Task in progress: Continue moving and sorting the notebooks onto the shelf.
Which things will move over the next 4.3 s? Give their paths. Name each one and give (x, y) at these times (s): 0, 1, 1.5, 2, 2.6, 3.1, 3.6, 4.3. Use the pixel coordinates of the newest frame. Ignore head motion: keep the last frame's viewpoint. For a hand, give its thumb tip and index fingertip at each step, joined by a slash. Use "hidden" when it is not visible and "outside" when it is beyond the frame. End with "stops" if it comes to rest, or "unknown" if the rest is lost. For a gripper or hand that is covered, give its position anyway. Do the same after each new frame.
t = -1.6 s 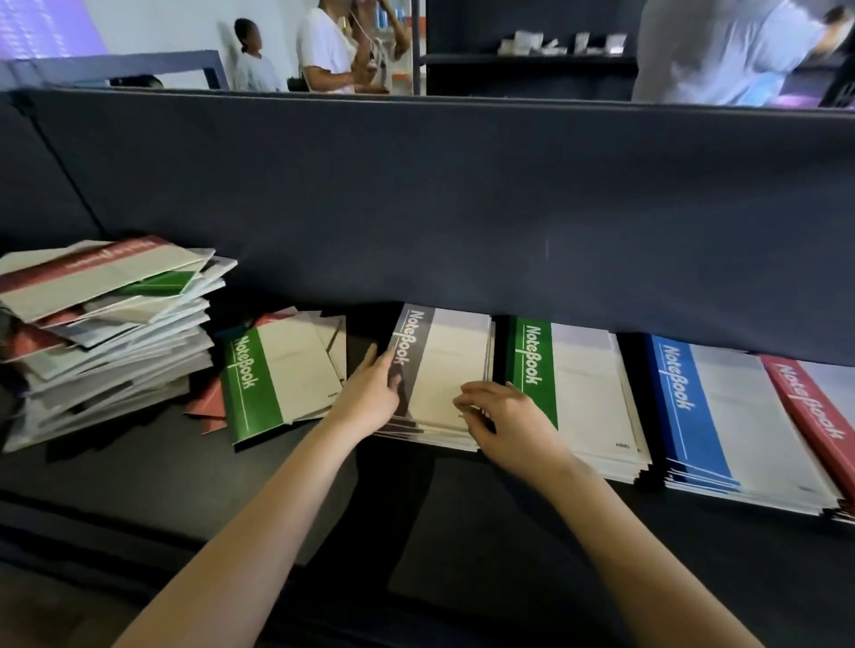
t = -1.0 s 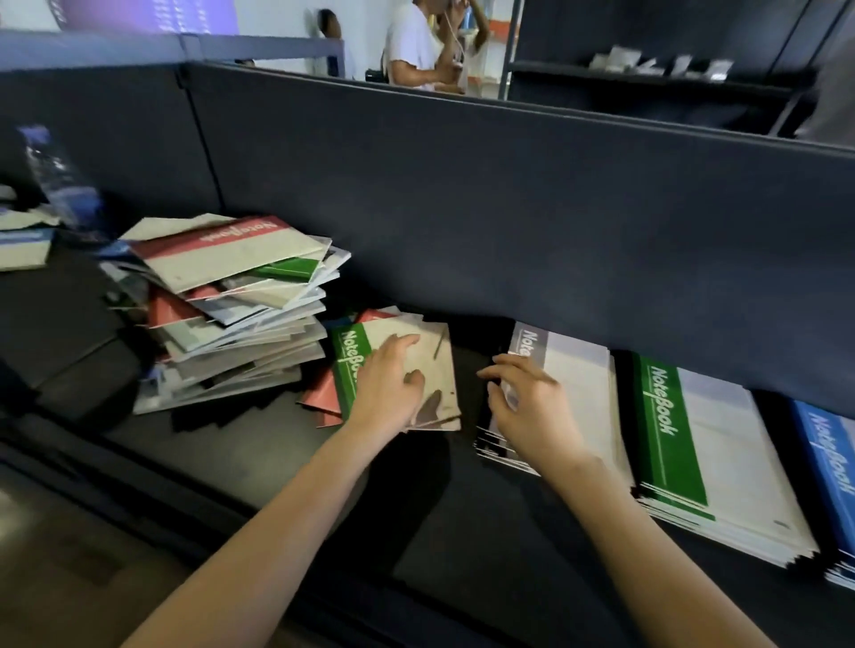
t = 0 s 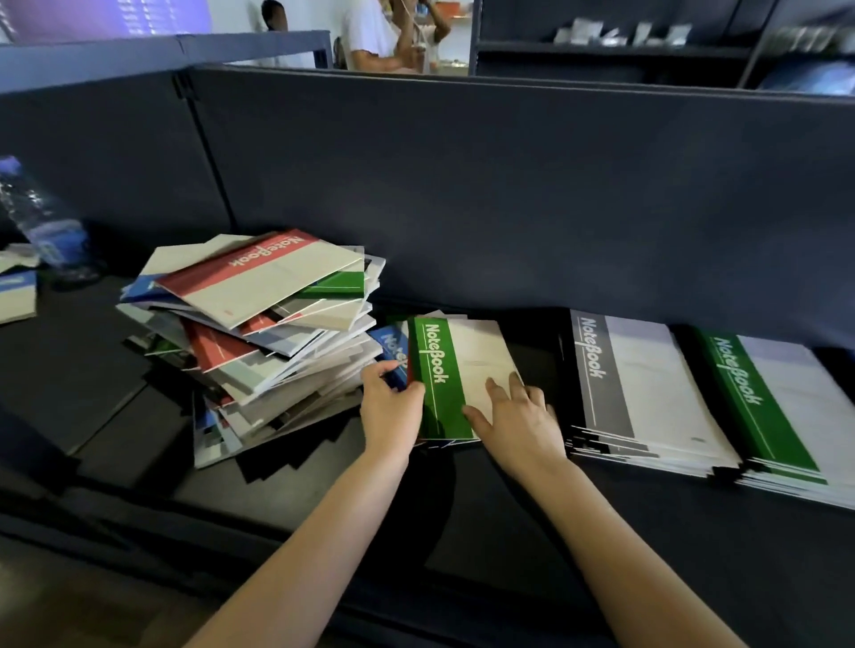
green-striped notebook: (461, 377) (577, 325) (828, 378) outside outside (787, 411) outside outside
red-striped notebook: (410, 363) (506, 298) (745, 341) outside (755, 357) (663, 357) (814, 370) outside
blue-striped notebook: (393, 350) (506, 255) (730, 280) outside (648, 295) (563, 307) (674, 302) outside
left hand: (414, 386)/(398, 363) (493, 355)/(467, 289) (687, 360)/(680, 308) outside/(829, 342) (697, 359)/(639, 303) (616, 370)/(556, 319) (722, 376)/(665, 316) outside
right hand: (464, 401)/(489, 373) (589, 352)/(661, 310) (838, 412)/outside outside outside (828, 423)/(849, 367) (843, 408)/(824, 359) outside

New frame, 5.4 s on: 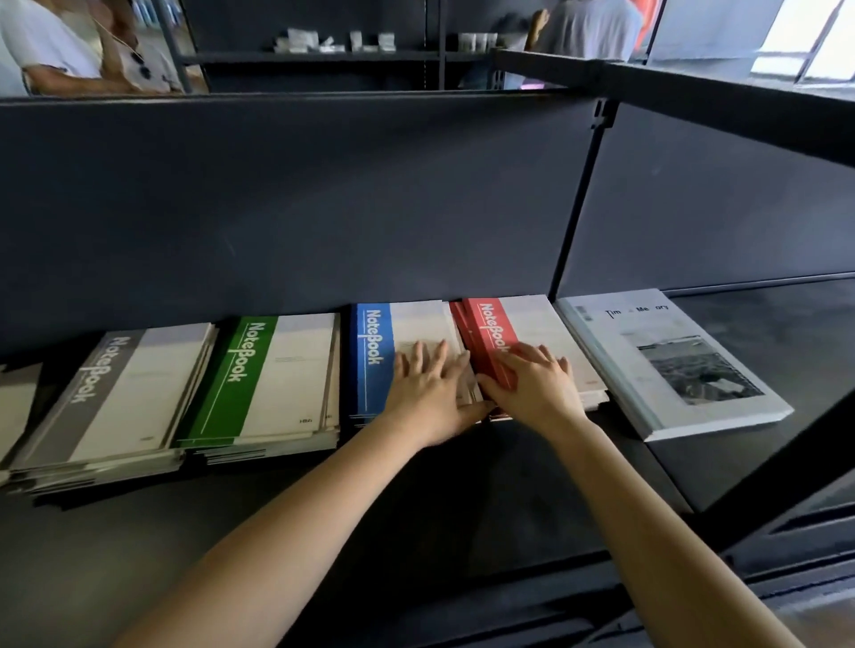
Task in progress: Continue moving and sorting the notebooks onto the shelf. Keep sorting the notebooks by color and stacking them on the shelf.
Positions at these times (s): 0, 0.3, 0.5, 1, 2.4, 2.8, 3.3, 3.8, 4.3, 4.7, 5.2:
left hand: (492, 399)/(465, 345) (487, 401)/(461, 341) (485, 403)/(464, 346) (495, 412)/(470, 357) (541, 408)/(490, 355) (554, 374)/(488, 356) (549, 365)/(490, 359) (527, 337)/(484, 302) (370, 359)/(344, 344) (376, 347)/(350, 350) (215, 295)/(240, 289)
right hand: (481, 375)/(491, 349) (478, 377)/(491, 337) (480, 376)/(490, 336) (483, 371)/(487, 344) (584, 379)/(594, 363) (571, 381)/(601, 360) (575, 379)/(599, 357) (585, 374)/(614, 339) (430, 377)/(452, 341) (445, 378)/(466, 358) (412, 357)/(434, 319)

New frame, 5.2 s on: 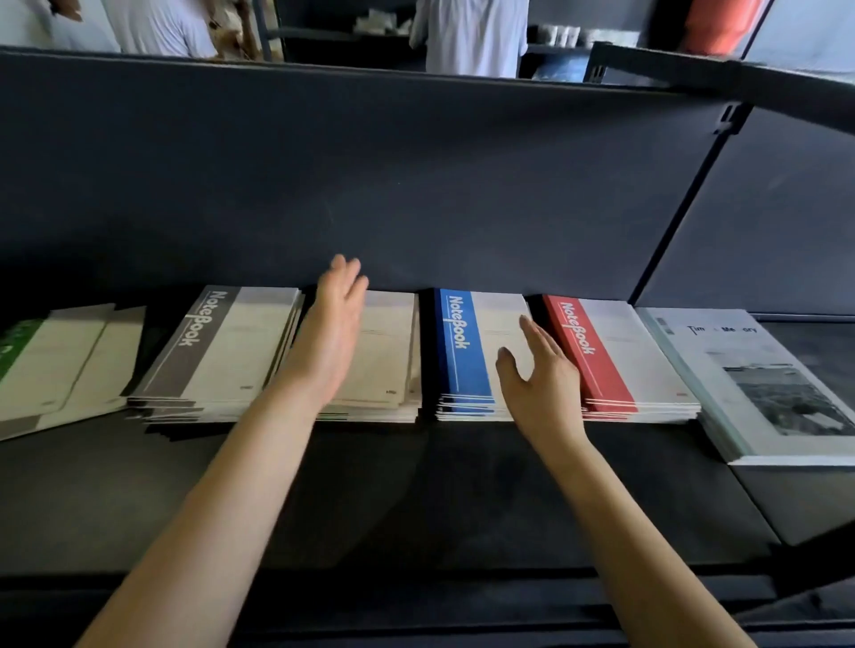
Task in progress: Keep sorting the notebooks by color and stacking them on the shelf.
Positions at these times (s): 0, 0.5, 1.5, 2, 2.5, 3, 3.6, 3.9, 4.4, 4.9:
green-striped notebook: (47, 361) (47, 361) (47, 361) (47, 361) (47, 361) (47, 361) (56, 370) (77, 363) (95, 362) (36, 331)
gray-striped notebook: (107, 363) (107, 363) (107, 363) (107, 363) (107, 363) (107, 363) (107, 363) (76, 398) (51, 434) outside
left hand: (336, 260)/(347, 258) (273, 308)/(290, 310) (253, 296)/(263, 285) (94, 338)/(116, 319) (137, 342)/(160, 354) (125, 324)/(153, 334) outside outside outside outside
right hand: (504, 345)/(527, 310) (363, 357)/(406, 323) (361, 359)/(402, 316) (207, 369)/(255, 327) (203, 358)/(273, 336) (215, 355)/(273, 314) (32, 369)/(82, 316) (39, 383)/(92, 338) (50, 374)/(82, 347) (3, 361)/(55, 306)

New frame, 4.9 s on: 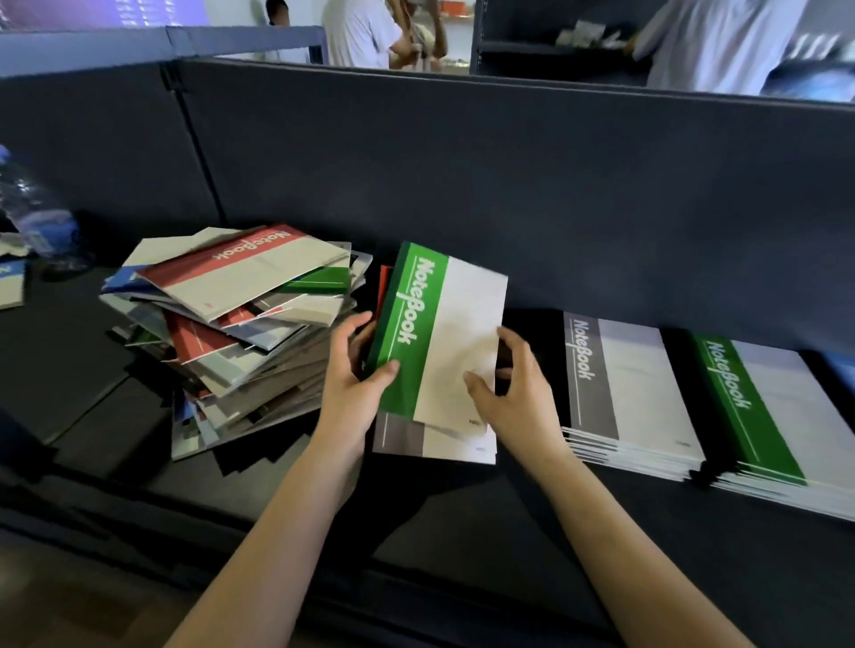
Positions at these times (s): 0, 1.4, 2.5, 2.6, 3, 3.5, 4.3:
green-striped notebook: (438, 338) (772, 409) (792, 414) stops
gray-striped notebook: (427, 438) (663, 344) (632, 365) (618, 379) (628, 384) stops
red-striped notebook: (383, 287) (622, 263) (508, 344) (487, 332) (571, 334) outside outside
left hand: (394, 367)/(374, 315) (614, 335)/(626, 289) (473, 336)/(461, 312) (449, 324)/(436, 300) (529, 319)/(518, 296) (804, 357)/(822, 325) outside
right hand: (465, 373)/(496, 325) (843, 446)/outside (672, 378)/(699, 326) (663, 390)/(675, 336) (664, 379)/(666, 341) outside outside

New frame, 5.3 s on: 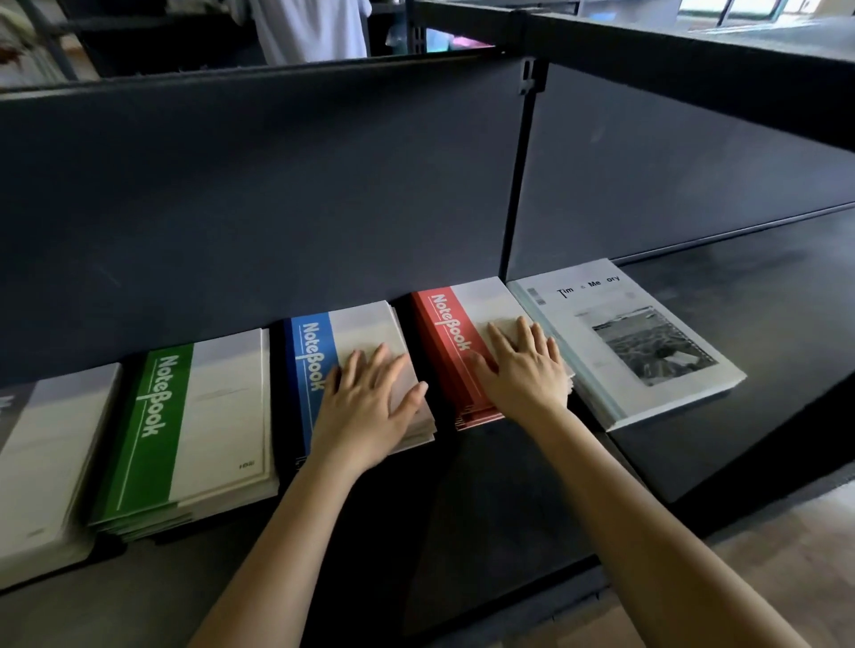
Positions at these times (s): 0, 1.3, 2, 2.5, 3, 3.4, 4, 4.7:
red-striped notebook: (484, 342) hidden hidden hidden hidden hidden hidden (432, 332)
left hand: (422, 381)/(405, 346) outside outside outside unknown
right hand: (472, 349)/(492, 318) outside outside outside outside outside outside outside

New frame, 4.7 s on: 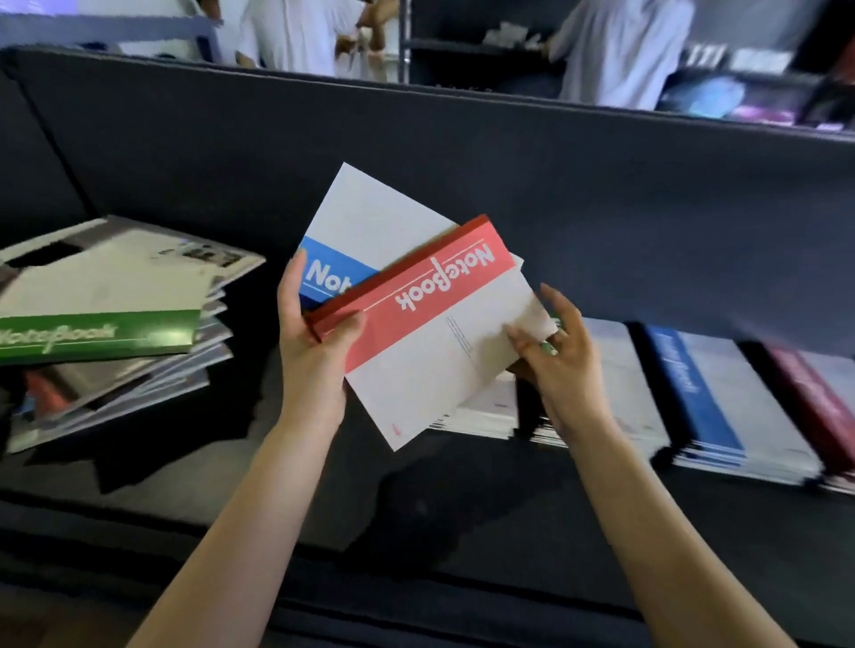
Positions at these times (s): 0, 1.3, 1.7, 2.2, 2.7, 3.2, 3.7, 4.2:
red-striped notebook: (430, 327) outside outside outside outside outside outside outside
blue-striped notebook: (374, 240) (748, 436) (740, 422) (672, 380) (728, 401) (732, 397) stops
left hand: (370, 313)/(309, 252) (722, 414)/(684, 346) (703, 387)/(679, 337) (639, 336)/(621, 294) (701, 365)/(706, 330) (769, 394)/(733, 354) (781, 382)/(746, 338) (582, 350)/(571, 311)
right hand: (504, 329)/(532, 291) outside outside outside/(852, 400) outside/(851, 395) (852, 402)/(851, 391) (850, 399)/outside (613, 348)/(615, 310)

